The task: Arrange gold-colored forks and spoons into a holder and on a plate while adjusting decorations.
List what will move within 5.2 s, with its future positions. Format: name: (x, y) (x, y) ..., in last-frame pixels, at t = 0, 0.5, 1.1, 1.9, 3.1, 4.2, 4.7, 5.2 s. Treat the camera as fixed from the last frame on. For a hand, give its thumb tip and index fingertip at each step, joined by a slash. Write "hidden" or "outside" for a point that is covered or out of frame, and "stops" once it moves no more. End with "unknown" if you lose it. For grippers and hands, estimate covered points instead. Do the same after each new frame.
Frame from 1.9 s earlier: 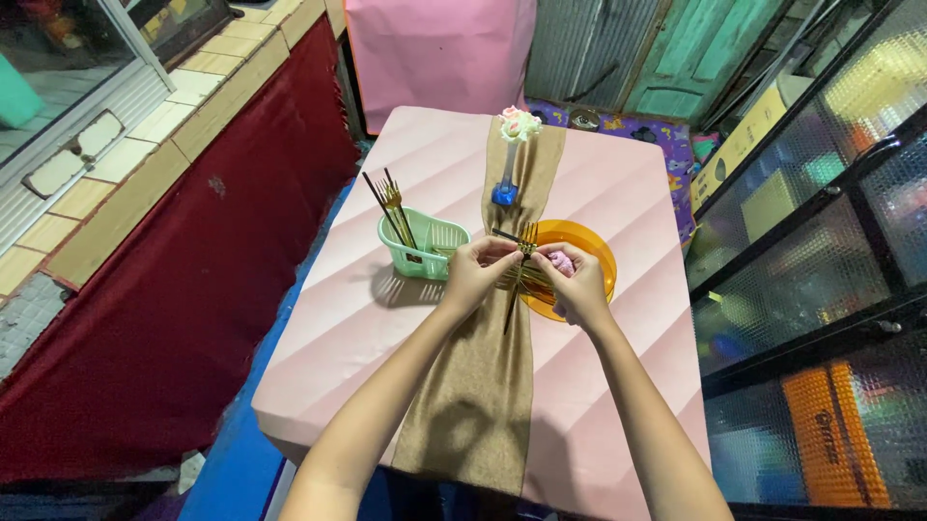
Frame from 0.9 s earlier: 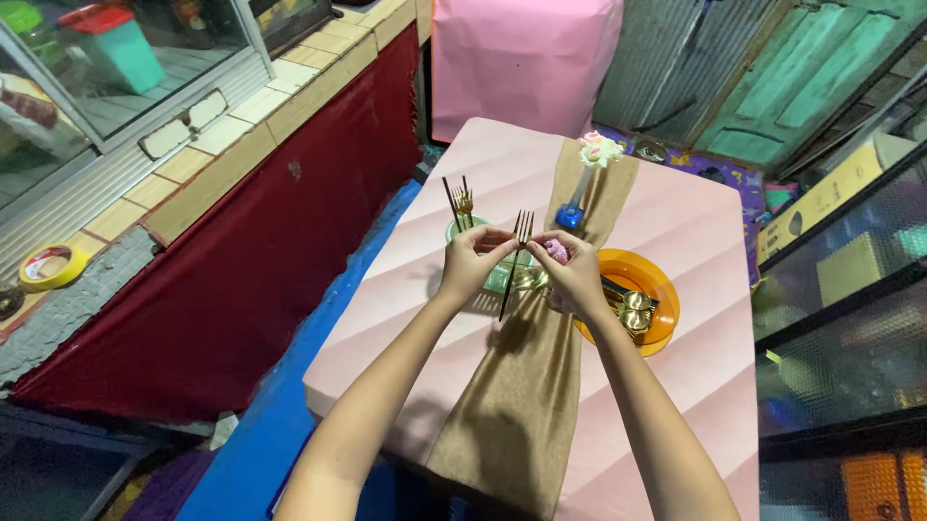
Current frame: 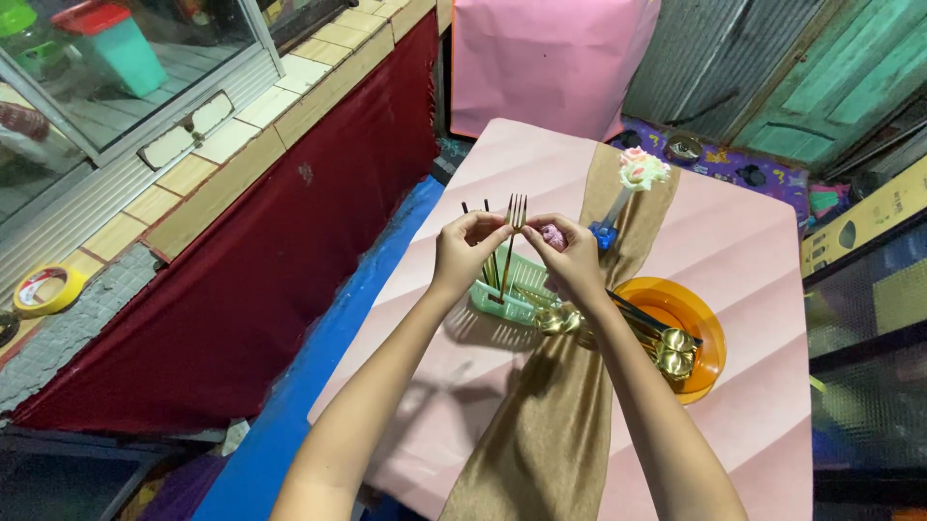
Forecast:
pink and green cloth: (553, 236) (543, 221) (537, 228) (530, 249) (704, 383) (831, 448) (801, 405) (760, 379)
left hand: (506, 229)/(503, 222) (500, 215)/(498, 208) (499, 224)/(497, 219) (498, 245)/(493, 243) (610, 336)/(605, 298) (704, 376)/(706, 335) (686, 350)/(686, 315) (668, 333)/(665, 316)
right hand: (525, 230)/(525, 229) (518, 214)/(518, 211) (515, 222)/(514, 219) (510, 245)/(511, 238) (633, 352)/(627, 318) (758, 401)/(749, 361) (743, 370)/(733, 333) (704, 343)/(704, 324)

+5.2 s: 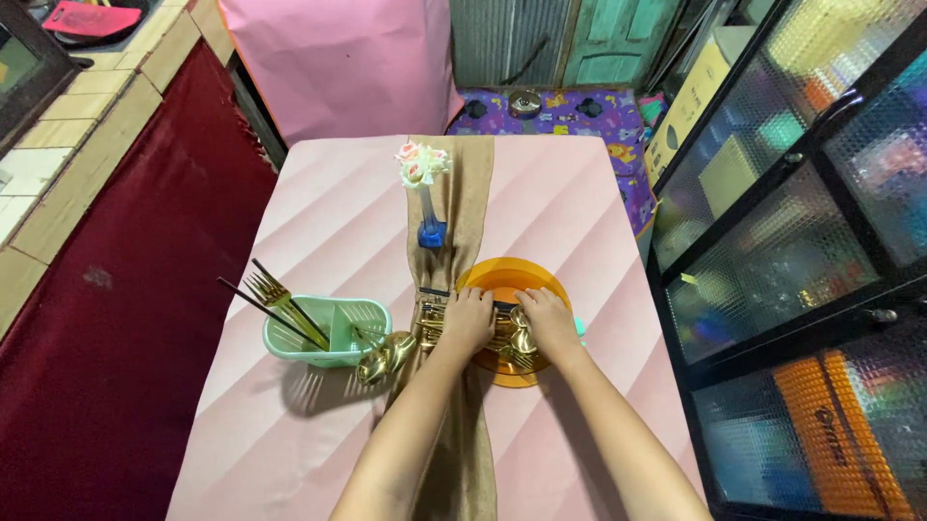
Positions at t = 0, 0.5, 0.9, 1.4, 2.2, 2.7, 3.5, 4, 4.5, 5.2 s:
pink and green cloth: (579, 327) (569, 324) (570, 331) (569, 339) (601, 339) (627, 378) (610, 454) (576, 415) (546, 448) (547, 394)
black chopstick: hidden hidden hidden hidden hidden hidden (556, 414) (566, 442) (523, 402) (513, 403)
left hand: (495, 313)/(488, 295) (483, 309)/(489, 297) (494, 308)/(490, 304) (489, 308)/(491, 308) (498, 309)/(504, 303) (507, 335)/(508, 333) (499, 440)/(505, 426) (525, 461)/(526, 443) (487, 426)/(490, 407) (496, 442)/(500, 424)
right hand: (525, 312)/(519, 293) (514, 309)/(513, 296) (511, 310)/(516, 303) (512, 313)/(515, 310) (539, 319)/(532, 303) (545, 345)/(543, 332) (621, 386)/(609, 374) (613, 413)/(611, 401) (564, 442)/(576, 399) (564, 398)/(563, 388)

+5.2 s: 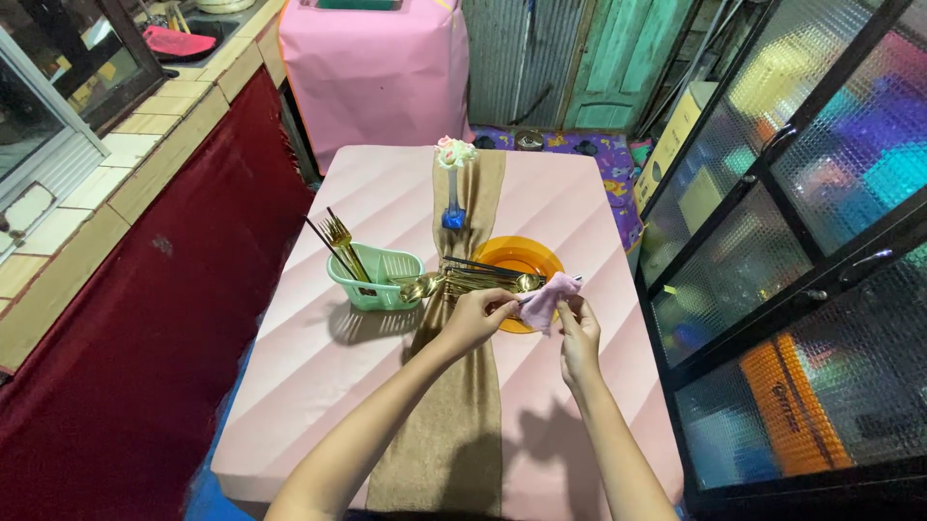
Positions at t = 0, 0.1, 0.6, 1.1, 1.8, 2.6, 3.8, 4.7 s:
pink and green cloth: (547, 301) (547, 292) (556, 289) (578, 297) (568, 293) (554, 291) (459, 276) (462, 286)
black chopstick: (524, 297) (521, 300) (527, 302) (529, 303) (529, 306) (538, 292) (400, 272) (504, 308)
left hand: (515, 306)/(517, 300) (516, 305)/(519, 299) (523, 306)/(524, 298) (523, 306)/(523, 302) (524, 308)/(523, 302) (519, 288)/(504, 271) (467, 276)/(468, 276) (469, 291)/(467, 286)
right hand: (560, 302)/(559, 298) (562, 303)/(558, 291) (576, 292)/(567, 280) (584, 296)/(585, 288) (585, 296)/(578, 286) (568, 295)/(568, 283) (608, 320)/(598, 318) (573, 330)/(563, 335)

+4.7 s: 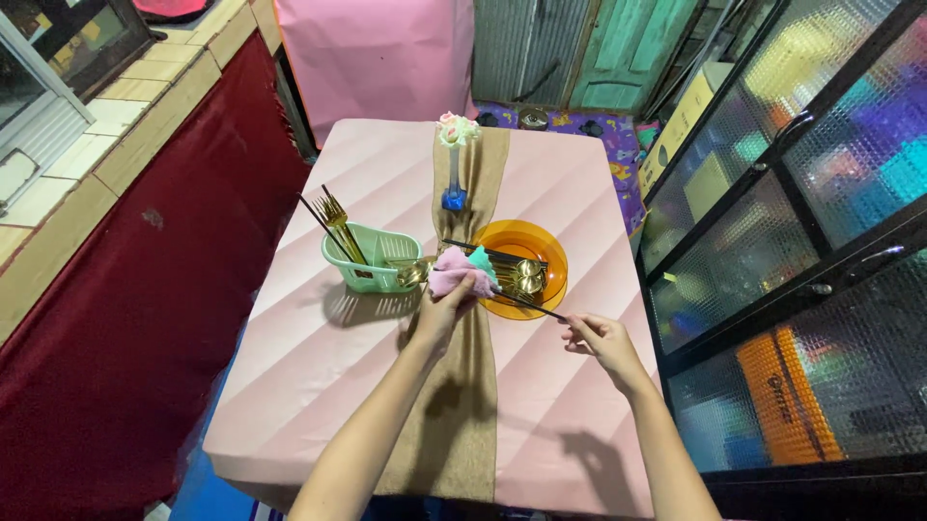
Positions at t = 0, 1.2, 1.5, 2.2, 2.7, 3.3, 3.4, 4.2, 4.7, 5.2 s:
pink and green cloth: (462, 272) (442, 270) (482, 278) (441, 275) (430, 272) (436, 277) (425, 269) (454, 321) (485, 326) (503, 313)
black chopstick: (504, 295) (502, 291) (465, 278) (500, 297) (507, 299) (513, 302) (501, 298) (530, 309) (516, 306) (487, 332)
left hand: (469, 277)/(466, 272) (452, 275)/(454, 269) (495, 292)/(497, 285) (450, 282)/(452, 275) (440, 279)/(438, 290) (441, 283)/(443, 281) (432, 279)/(426, 281) (454, 336)/(446, 333) (480, 337)/(465, 334) (514, 314)/(517, 297)
right hand: (573, 318)/(563, 323) (573, 306)/(563, 305) (540, 301)/(532, 316) (571, 312)/(564, 311) (575, 317)/(570, 318) (584, 314)/(576, 318) (569, 318)/(560, 322) (603, 289)/(589, 294) (556, 275)/(549, 265) (522, 280)/(513, 268)

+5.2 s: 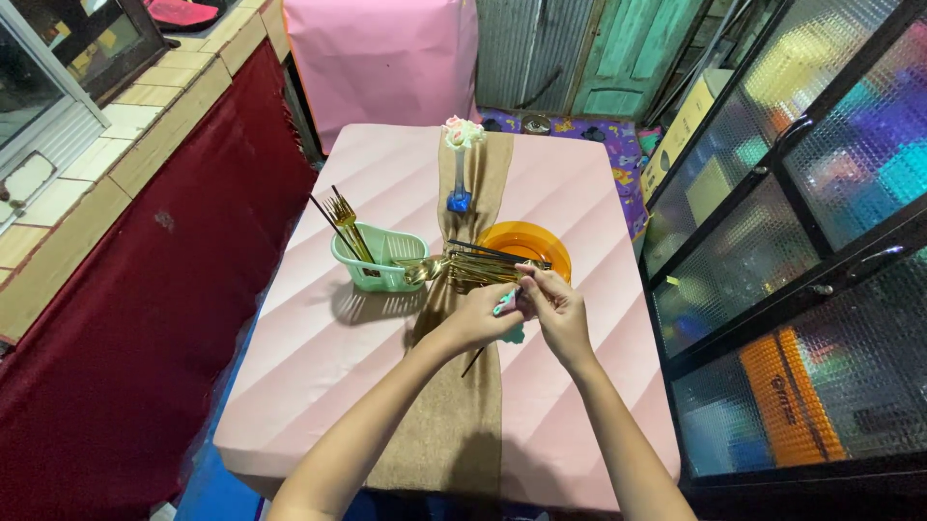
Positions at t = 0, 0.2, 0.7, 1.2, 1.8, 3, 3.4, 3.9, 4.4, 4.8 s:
pink and green cloth: (508, 314) (490, 303) (448, 296) (404, 271) (345, 204) (340, 215) (341, 215) (346, 215) (363, 241) (345, 240)
black chopstick: (492, 333) (497, 318) (471, 278) (425, 257) (368, 205) (356, 220) (358, 221) (345, 210) (345, 224) (345, 224)
left hand: (520, 315)/(522, 298) (512, 310)/(502, 300) (461, 293)/(459, 279) (423, 268)/(416, 252) (365, 201)/(355, 192) (348, 216)/(338, 213) (345, 211)/(340, 213) (341, 217)/(340, 220) (354, 241)/(349, 237) (398, 234)/(392, 215)
right hand: (527, 282)/(518, 269) (529, 272)/(516, 260) (473, 268)/(466, 253) (422, 238)/(416, 227) (357, 179)/(350, 167) (334, 191)/(333, 184) (332, 189)/(331, 182) (334, 197)/(332, 187) (357, 227)/(360, 215) (401, 247)/(405, 225)

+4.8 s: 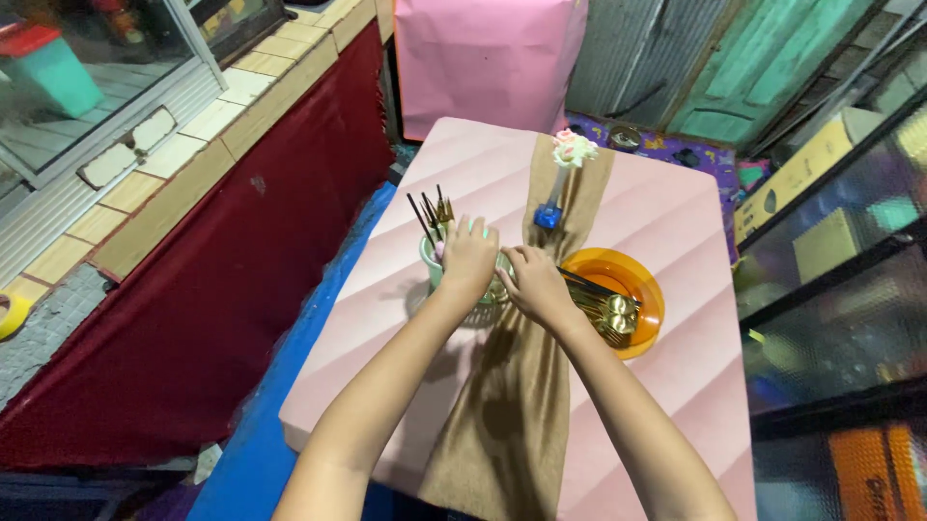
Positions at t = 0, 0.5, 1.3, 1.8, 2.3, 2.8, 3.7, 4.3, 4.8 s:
pink and green cloth: (440, 250) (564, 272) (557, 296) (538, 308) (543, 312) (559, 330) (600, 375) (594, 388) (579, 358)
left hand: (493, 254)/(490, 233) (568, 287)/(579, 252) (608, 304)/(625, 279) (581, 317)/(593, 296) (572, 328)/(584, 309) (573, 322)/(587, 309) (612, 359)/(622, 340) (595, 358)/(598, 355) (561, 331)/(571, 326)
right hand: (498, 271)/(505, 248) (574, 306)/(592, 267) (637, 330)/(660, 295) (619, 330)/(634, 303) (615, 332)/(619, 325) (625, 331)/(630, 327) (637, 358)/(625, 349) (629, 364)/(618, 358) (617, 382)/(605, 377)

